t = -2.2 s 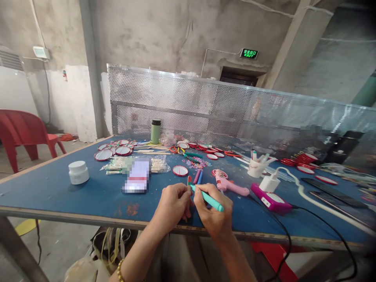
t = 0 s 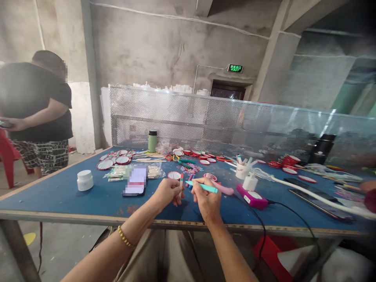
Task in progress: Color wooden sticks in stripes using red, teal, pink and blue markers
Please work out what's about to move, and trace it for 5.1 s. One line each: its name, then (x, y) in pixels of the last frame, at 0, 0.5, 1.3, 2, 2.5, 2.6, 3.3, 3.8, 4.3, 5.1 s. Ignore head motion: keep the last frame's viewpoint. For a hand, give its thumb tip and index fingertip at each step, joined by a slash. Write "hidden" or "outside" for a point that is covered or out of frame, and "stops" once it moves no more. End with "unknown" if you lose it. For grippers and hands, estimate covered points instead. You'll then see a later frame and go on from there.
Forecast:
teal marker: (203, 186) (201, 179) (199, 184) (197, 184) (193, 185) stops
left hand: (186, 189)/(184, 193) (185, 181)/(182, 186) (183, 186)/(179, 192) (187, 185)/(180, 192) (187, 186)/(181, 191) stops
right hand: (194, 180)/(193, 186) (196, 172)/(190, 173) (193, 177)/(191, 184) (190, 178)/(189, 184) (187, 180)/(186, 186) stops

